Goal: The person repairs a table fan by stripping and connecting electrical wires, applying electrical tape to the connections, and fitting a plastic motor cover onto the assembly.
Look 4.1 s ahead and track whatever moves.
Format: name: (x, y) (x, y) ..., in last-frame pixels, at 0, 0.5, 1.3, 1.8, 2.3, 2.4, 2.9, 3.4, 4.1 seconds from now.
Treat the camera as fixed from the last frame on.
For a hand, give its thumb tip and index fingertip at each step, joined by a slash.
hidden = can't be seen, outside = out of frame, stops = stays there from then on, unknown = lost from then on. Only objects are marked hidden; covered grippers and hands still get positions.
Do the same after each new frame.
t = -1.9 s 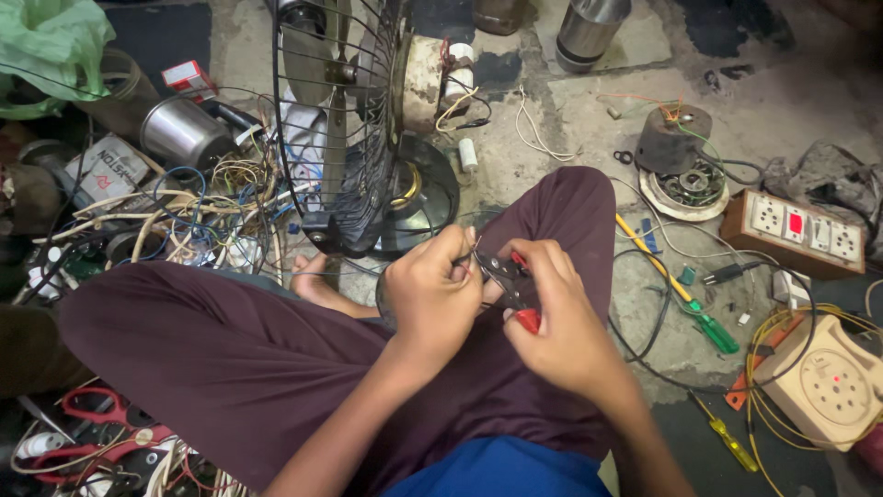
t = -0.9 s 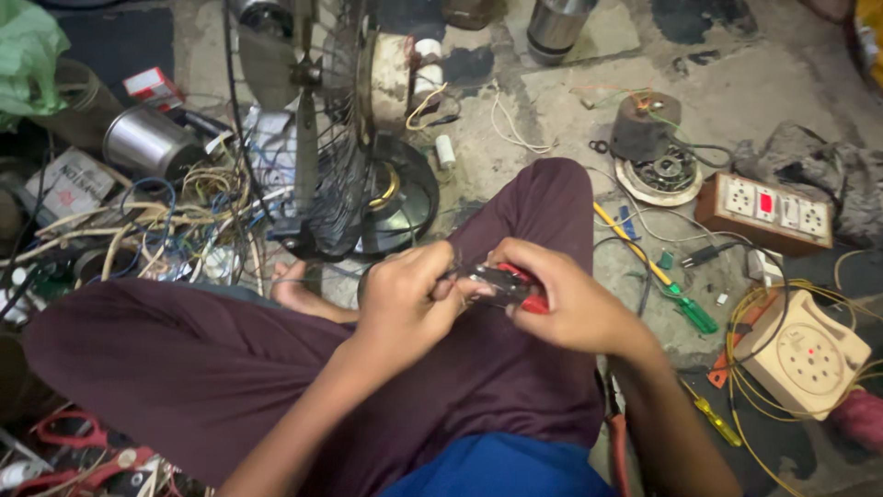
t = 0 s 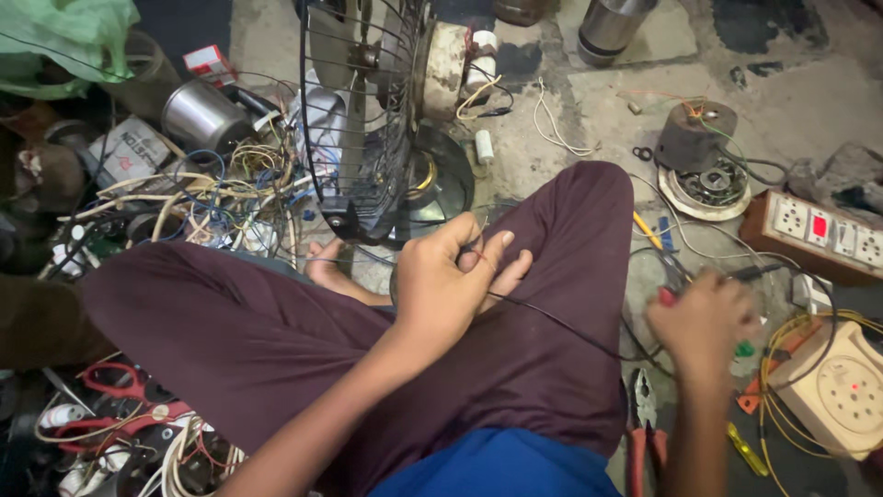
red-handled wire stripper: (672, 280) (678, 338) stops
black power cord: (538, 311) (527, 309) (528, 302) (488, 294) (494, 298) (495, 295) (504, 286) stops
thin red fan lead wire: (469, 50) (469, 50) (469, 50) (469, 50) (469, 50) (469, 50) (469, 50) (458, 67) (485, 91)
left hand: (503, 236)/(466, 267) (499, 241)/(476, 263) (482, 213)/(485, 212) (442, 204)/(439, 190) (438, 158)/(435, 154) (445, 149)/(443, 142) (440, 137)/(441, 118) (449, 133)/(442, 122) (487, 104)/(487, 104)
right hand: (655, 303)/(705, 274) (554, 290)/(569, 258) (559, 186)/(550, 196) (467, 151)/(478, 146) (454, 112)/(475, 78) (446, 102)/(455, 62) (481, 116)/(481, 86) (462, 79)/(465, 57) (512, 114)/(519, 100)

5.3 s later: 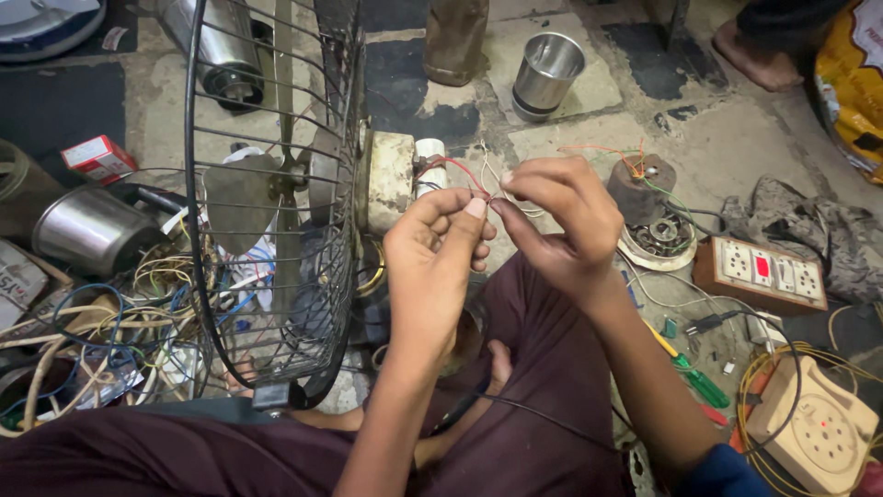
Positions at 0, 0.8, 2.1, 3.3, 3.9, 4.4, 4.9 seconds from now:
black power cord: (527, 409) (532, 408) (547, 400) (548, 396) (556, 394) (563, 386) (555, 397)
left hand: (475, 204)/(480, 202) (473, 204)/(477, 192) (488, 214)/(484, 199) (492, 221)/(488, 204) stops
right hand: (496, 197)/(509, 180) (498, 193)/(506, 181) (509, 212)/(516, 187) (507, 205)/(507, 211) (519, 217)/(529, 199) (521, 214)/(509, 212) (520, 206)/(512, 219)

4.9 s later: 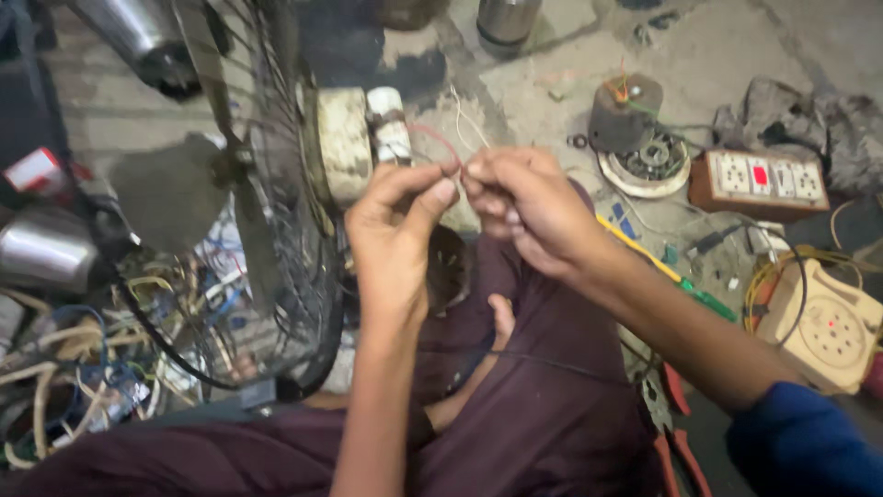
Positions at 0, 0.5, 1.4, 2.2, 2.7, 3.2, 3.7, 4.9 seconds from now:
black power cord: (535, 359) (538, 368) (538, 375) (510, 371) (507, 380) (501, 374) (514, 377) (509, 377)
thin red fan lead wire: (435, 135) (429, 139) (434, 153) (391, 197) (394, 193) (395, 157) (391, 141) (389, 141)
left hand: (449, 192)/(446, 174) (448, 194)/(445, 177) (460, 197)/(456, 182) (381, 261)/(371, 259) (377, 262)/(351, 246) (402, 224)/(393, 205) (390, 209)/(377, 189) (387, 213)/(377, 190)
right hand: (477, 168)/(472, 183) (479, 185)/(484, 169) (489, 179)/(488, 189) (444, 191)/(438, 171) (417, 192)/(413, 172) (413, 191)/(418, 179) (409, 198)/(410, 179) (400, 192)/(405, 175)

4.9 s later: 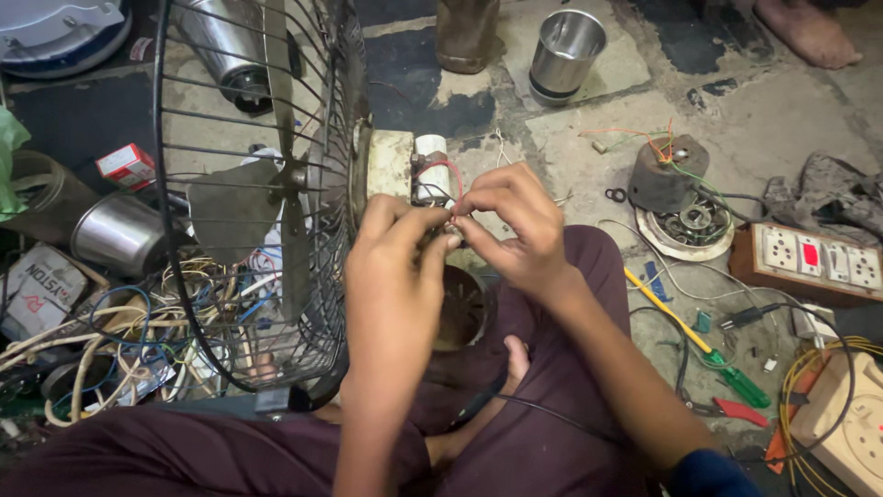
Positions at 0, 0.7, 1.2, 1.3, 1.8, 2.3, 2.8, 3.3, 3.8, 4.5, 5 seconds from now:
black power cord: (545, 410) (533, 410) (530, 406) (527, 404) (532, 400) (532, 404) (525, 409) (521, 408) (529, 411) (592, 399) (604, 407)
thin red fan lead wire: (454, 170) (457, 174) (455, 196) (451, 192) (464, 200) (456, 173) stops
left hand: (446, 237)/(441, 214) (445, 254)/(430, 221) (456, 267)/(424, 250) (456, 268)/(427, 248) (450, 268)/(437, 251) (450, 245)/(440, 223) (453, 253)/(446, 232) (457, 253)/(452, 239) (450, 252)/(449, 240) (463, 235)/(462, 222) (463, 238)/(458, 218)
right hand: (458, 218)/(466, 203) (459, 225)/(460, 197) (468, 247)/(460, 228) (473, 248)/(466, 234) (494, 203)/(491, 199) (464, 231)/(476, 189) (465, 225)/(471, 195) (467, 222)/(467, 202) (467, 218)/(468, 218) (475, 216)/(471, 211) (475, 219)/(480, 194)

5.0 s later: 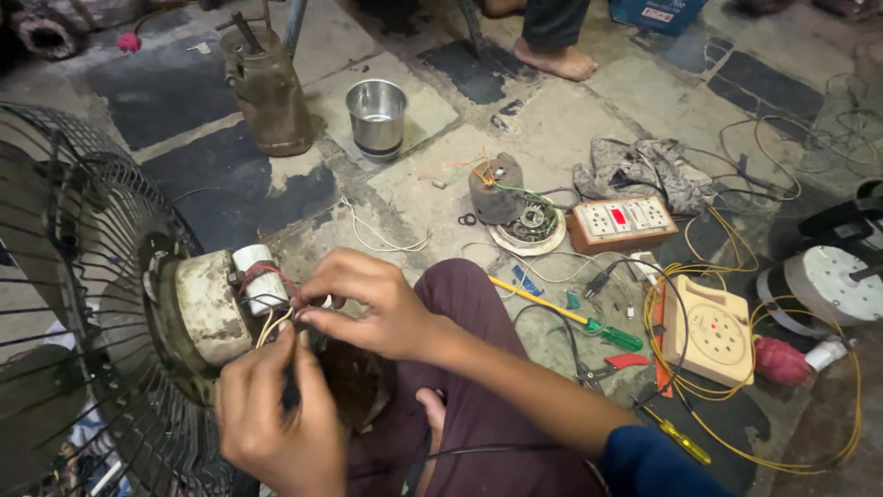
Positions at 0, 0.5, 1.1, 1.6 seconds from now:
black power cord: (490, 447) (436, 475) (429, 477) (432, 481)
left hand: (302, 344)/(288, 328) (289, 357)/(279, 351) stops
right hand: (310, 318)/(304, 294) (313, 303)/(314, 309) (314, 327)/(305, 307) (322, 310)/(318, 313)

